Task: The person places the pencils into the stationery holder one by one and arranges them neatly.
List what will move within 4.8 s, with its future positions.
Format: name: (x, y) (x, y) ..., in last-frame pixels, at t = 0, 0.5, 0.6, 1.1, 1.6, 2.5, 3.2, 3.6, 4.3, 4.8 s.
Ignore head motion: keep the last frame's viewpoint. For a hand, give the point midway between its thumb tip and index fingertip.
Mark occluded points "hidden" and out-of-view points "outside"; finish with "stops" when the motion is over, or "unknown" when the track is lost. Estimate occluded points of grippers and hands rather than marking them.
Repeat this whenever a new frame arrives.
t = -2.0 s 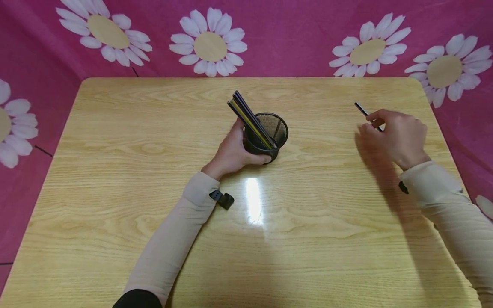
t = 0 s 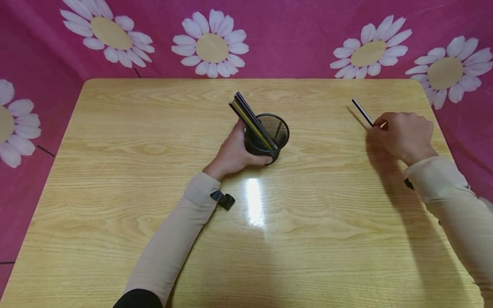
dark blue pencil: (371, 124) (362, 124) (360, 124) (343, 122) (328, 114) (305, 99) (277, 94) (269, 104) (261, 114) (257, 116)
right hand: (372, 130) (363, 126) (360, 125) (344, 124) (329, 119) (308, 109) (281, 105) (273, 110) (266, 120) (264, 123)

